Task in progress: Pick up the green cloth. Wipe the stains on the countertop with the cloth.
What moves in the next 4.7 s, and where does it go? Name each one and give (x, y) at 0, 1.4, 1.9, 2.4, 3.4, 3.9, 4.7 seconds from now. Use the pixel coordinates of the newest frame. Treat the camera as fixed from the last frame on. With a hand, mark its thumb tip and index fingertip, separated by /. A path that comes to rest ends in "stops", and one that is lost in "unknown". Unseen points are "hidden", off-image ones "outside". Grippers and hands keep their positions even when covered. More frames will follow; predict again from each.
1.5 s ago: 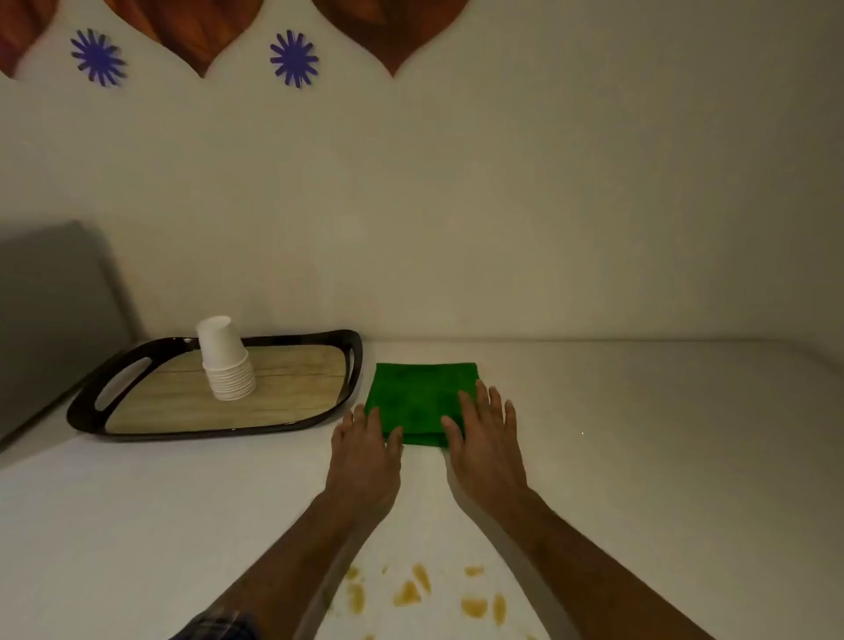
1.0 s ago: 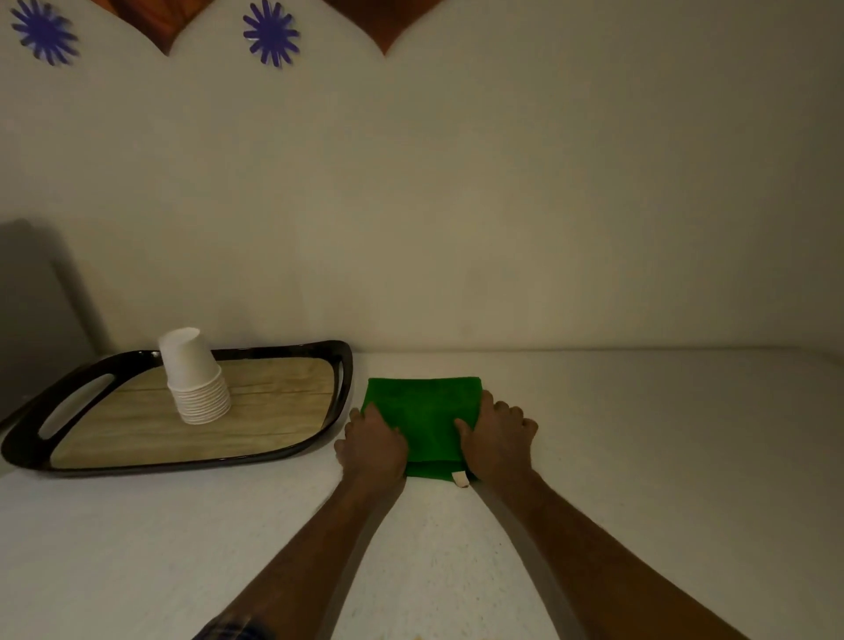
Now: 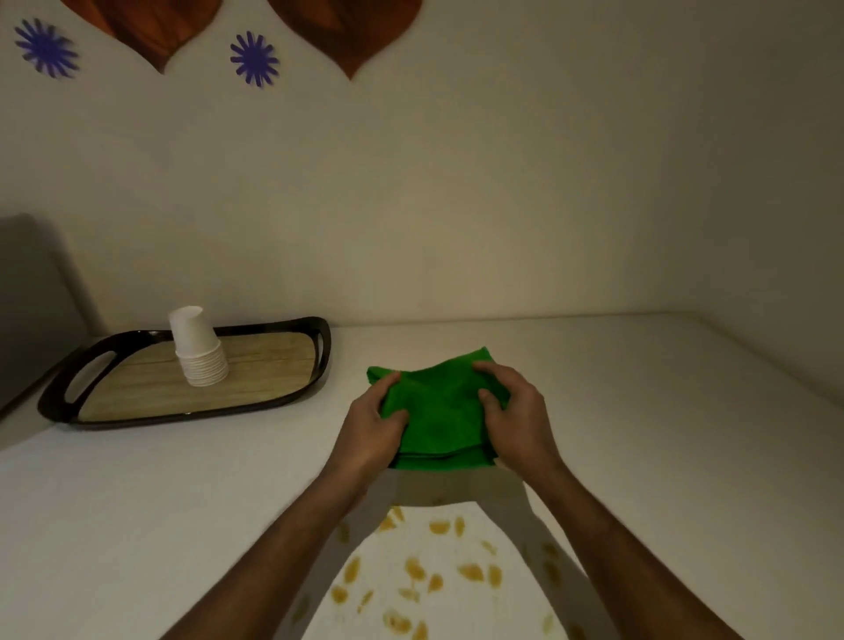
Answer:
green cloth: (439, 413) outside outside outside (317, 637) outside (415, 538)
left hand: (401, 412)/(400, 370) outside outside outside outside/(151, 591) (181, 634)/(185, 572) (223, 607)/(228, 550)
right hand: (487, 393)/(476, 364) outside/(616, 597) outside outside (235, 626)/(275, 552) outside/(275, 588) (353, 519)/(381, 475)

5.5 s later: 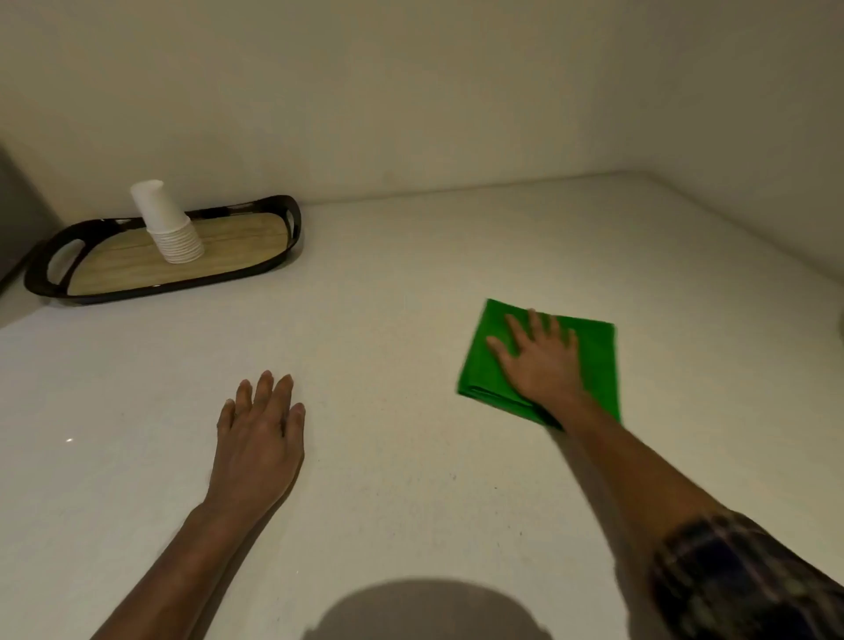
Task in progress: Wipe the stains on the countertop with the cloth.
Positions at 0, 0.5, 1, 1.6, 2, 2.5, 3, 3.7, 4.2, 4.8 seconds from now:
green cloth: (545, 366) (436, 433) (441, 546) (392, 537) (388, 375) (352, 336) (396, 403) (492, 491) (533, 505) (514, 485)
left hand: (292, 410)/(284, 381) (294, 411)/(286, 381) (242, 433)/(236, 401) (225, 452)/(221, 416) (225, 435)/(218, 400) (231, 438)/(225, 400) (232, 438)/(229, 395) (238, 442)/(237, 407) stops
right hand: (492, 339)/(514, 319) (373, 421)/(393, 381) (356, 541)/(374, 469) (311, 533)/(337, 463) (327, 362)/(353, 331) (296, 326)/(319, 301) (333, 394)/(352, 363) (421, 464)/(443, 416) (465, 466)/(492, 417) (450, 444)/(485, 404)

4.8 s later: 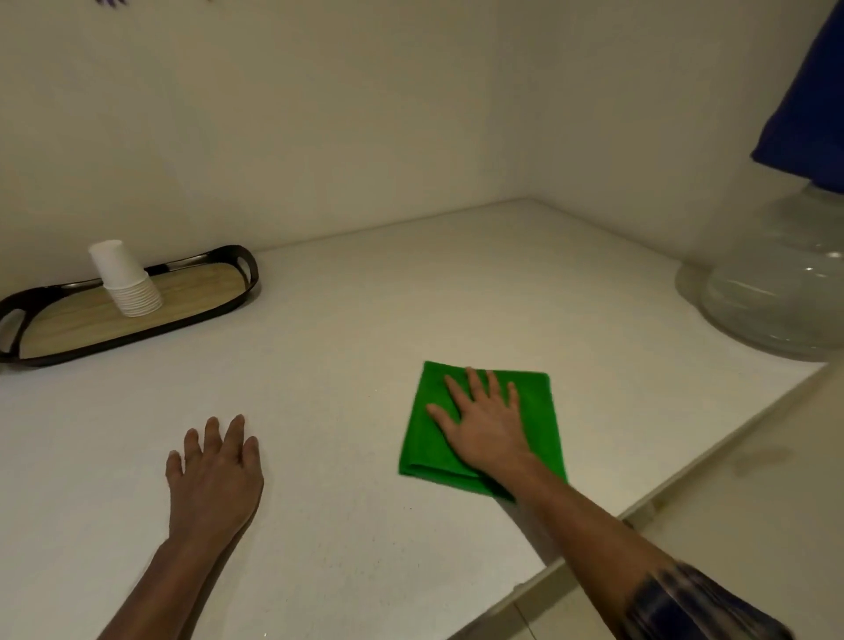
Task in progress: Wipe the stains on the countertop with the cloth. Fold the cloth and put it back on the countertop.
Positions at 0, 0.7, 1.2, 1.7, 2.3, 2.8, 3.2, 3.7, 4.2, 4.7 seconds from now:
green cloth: (484, 428) (460, 412) (422, 337) (556, 375) (309, 445) (390, 421) (390, 424) (399, 415) (402, 397) (356, 293)
left hand: (246, 442)/(233, 417) (268, 423)/(258, 399) (328, 378)/(320, 357) (345, 378)/(336, 357) (225, 464)/(211, 436) (275, 425)/(266, 408) (337, 392)/(301, 386) (338, 396)/(332, 399) (334, 361)/(334, 364) (298, 275)/(296, 275)
right hand: (431, 405)/(450, 376) (407, 393)/(424, 365) (382, 323)/(394, 308) (511, 356)/(518, 339) (242, 453)/(253, 413) (369, 377)/(375, 358) (416, 376)/(421, 344) (424, 362)/(428, 351) (434, 354)/(431, 345) (382, 246)/(379, 228)

